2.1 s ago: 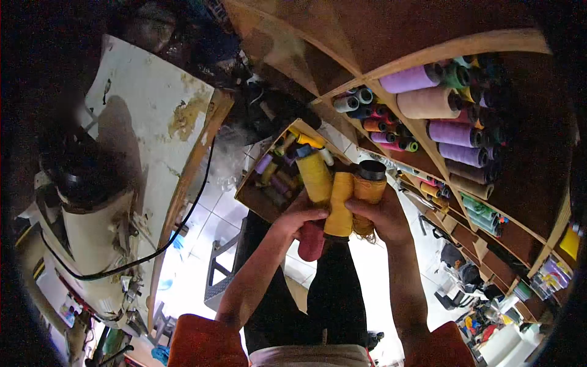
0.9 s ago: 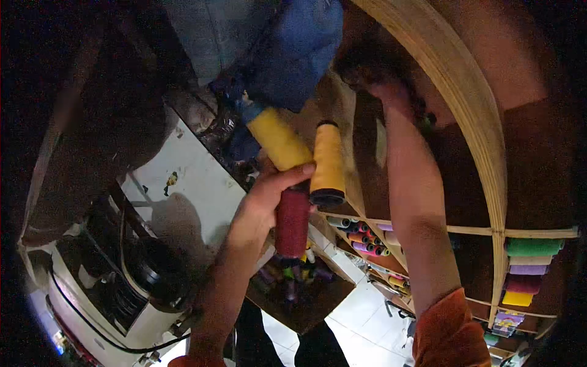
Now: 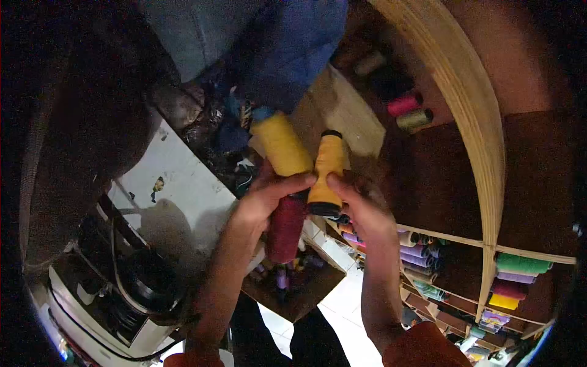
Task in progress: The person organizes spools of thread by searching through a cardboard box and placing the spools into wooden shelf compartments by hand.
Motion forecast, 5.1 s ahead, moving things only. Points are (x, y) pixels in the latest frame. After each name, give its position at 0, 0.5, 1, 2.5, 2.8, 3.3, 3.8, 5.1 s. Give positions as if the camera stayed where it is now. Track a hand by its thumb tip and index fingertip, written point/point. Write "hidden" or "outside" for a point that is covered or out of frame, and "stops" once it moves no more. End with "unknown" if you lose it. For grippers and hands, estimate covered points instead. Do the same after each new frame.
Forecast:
golden yellow thread spool with black core: (327, 172) (366, 70) (359, 68) stops
yellow thread spool with blue core: (282, 145) (291, 148) (290, 146) (374, 79) stops
dark red thread spool: (286, 228) (287, 229) (288, 229) (290, 235) (291, 230) (357, 166) (390, 95) hidden
left hand: (313, 178)/(300, 154) (318, 184)/(305, 162) (319, 185)/(306, 162) (316, 188)/(313, 166) (315, 178)/(314, 164) (260, 145)/(280, 138) (270, 150)/(282, 140) (244, 206)/(244, 201)
right hand: (336, 177)/(336, 172) (358, 73)/(375, 71) (344, 74)/(362, 64) (361, 78)/(378, 75) (361, 93)/(372, 88) (361, 183)/(345, 171) (370, 98)/(390, 98) (293, 252)/(299, 241)

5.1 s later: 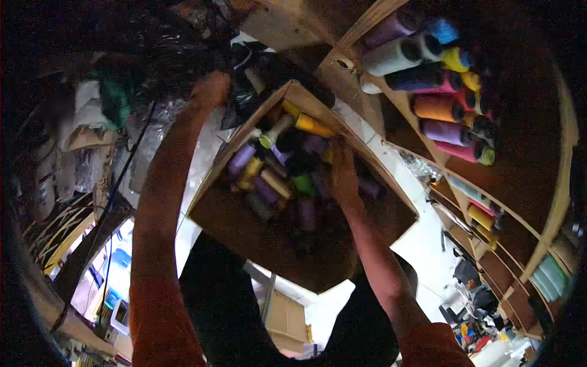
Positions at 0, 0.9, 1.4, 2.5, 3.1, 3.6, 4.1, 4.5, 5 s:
purple thread spool: hidden hidden (339, 251) (342, 299) (332, 311) (352, 325) hidden hidden hidden
slim orange thread spool: hidden (310, 136) (381, 276) hidden (367, 347) (379, 354) hidden hidden hidden
dark navy thread spool: hidden hidden (389, 235) (396, 295) (393, 304) (410, 324) hidden hidden hidden
left hand: (222, 87)/(225, 80) (257, 93)/(260, 80) (213, 154)/(237, 113) unknown
right hand: (322, 166)/(334, 142) (291, 164)/(302, 138) (366, 255)/(370, 229) (363, 315)/(370, 297) (353, 331)/(364, 300) (370, 346)/(388, 310) unknown

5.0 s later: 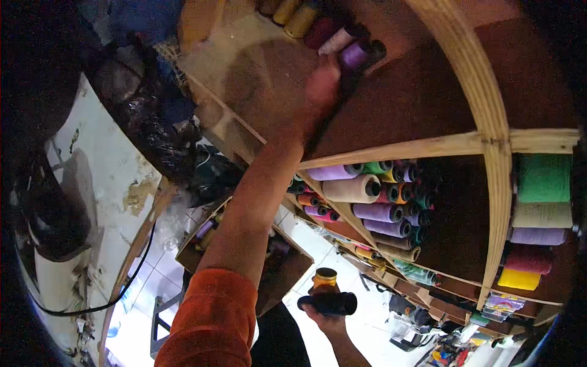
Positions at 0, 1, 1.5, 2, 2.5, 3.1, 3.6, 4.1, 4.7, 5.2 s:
slim orange thread spool: (324, 281) (272, 270) (317, 75) (363, 74) (361, 74) (361, 74) (361, 74) (361, 74) hidden hidden
dark navy thread spool: (328, 304) (312, 270) (330, 282) (334, 293) (308, 274) (285, 128) outside outside hidden hidden
left hand: (339, 73)/(331, 52) (263, 276)/(284, 256) (322, 96)/(312, 74) (340, 84)/(337, 84) (292, 128)/(296, 109) (276, 150)/(264, 115) (253, 14)/(253, 13) (257, 15)/(246, 20) (223, 250)/(220, 249) (253, 272)/(244, 264)
right hand: (302, 305)/(316, 285) (353, 270)/(307, 256) (349, 288)/(317, 281) (335, 303)/(317, 300) (305, 293)/(295, 276) (372, 232)/(321, 213) (298, 301)/(284, 284) (329, 291)/(308, 277) (268, 263)/(272, 256) (263, 268)/(263, 259)

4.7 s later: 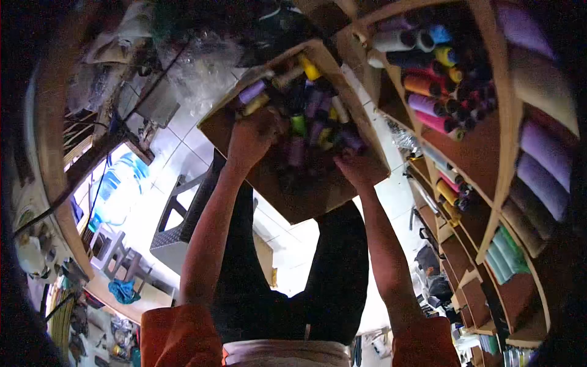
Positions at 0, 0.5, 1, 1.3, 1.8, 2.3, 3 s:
large crimson thread spool: hidden hidden (300, 168) (274, 176) (257, 136) (260, 140) (273, 140)
lilac thread spool: (296, 151) (299, 144) (293, 140) (288, 137) (276, 131) (282, 135) (295, 150)
left hand: (273, 118)/(269, 116) (305, 163)/(296, 149) (289, 165)/(293, 160) (264, 164)/(280, 158) (250, 131)/(262, 117) (243, 131)/(262, 115) (262, 128)/(290, 115)
right hand: (333, 156)/(341, 148) (319, 161)/(321, 150) (304, 187)/(293, 174) (286, 186)/(284, 158) (299, 156)/(310, 145) (299, 157)/(307, 147) (304, 148)/(312, 121)

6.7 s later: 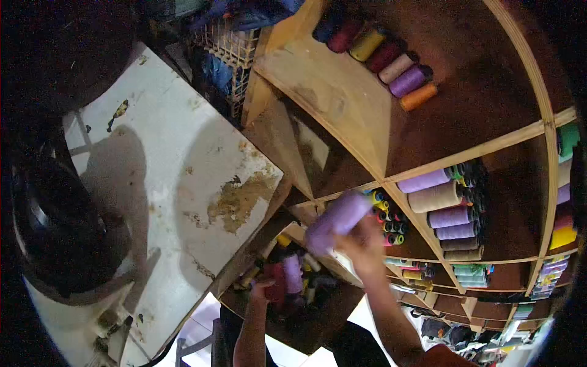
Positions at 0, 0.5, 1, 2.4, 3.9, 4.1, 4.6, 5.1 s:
large crimson thread spool: hidden hidden (307, 299) (354, 83) hidden hidden hidden hidden
lilac thread spool: hidden hidden (340, 284) (403, 35) hidden hidden hidden hidden
lavender thread spool: (338, 222) (363, 49) (365, 43) (365, 43) hidden hidden hidden hidden
tan thread spool: hidden hidden hidden (272, 284) (272, 284) (269, 283) (263, 282) (258, 281)
right hand: (331, 239)/(342, 212) (351, 52)/(379, 50) (374, 107)/(377, 101) (348, 96)/(347, 95) unknown

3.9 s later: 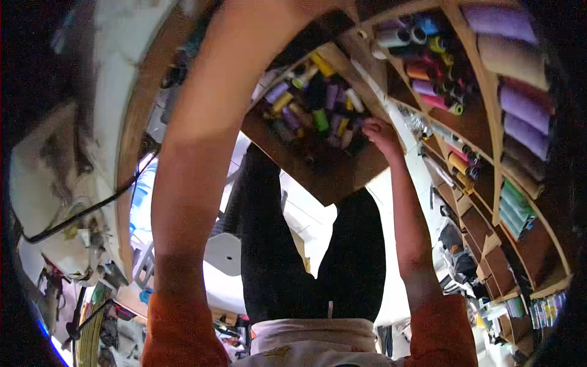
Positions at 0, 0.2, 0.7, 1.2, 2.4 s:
bright green thread spool: (320, 119) (320, 119) (320, 119) (321, 117) (354, 113)
tan thread spool: (301, 114) (299, 113) (296, 113) (293, 112) (326, 129)
purple thread spool with black core: (336, 125) (336, 125) (336, 125) (333, 121) (366, 133)

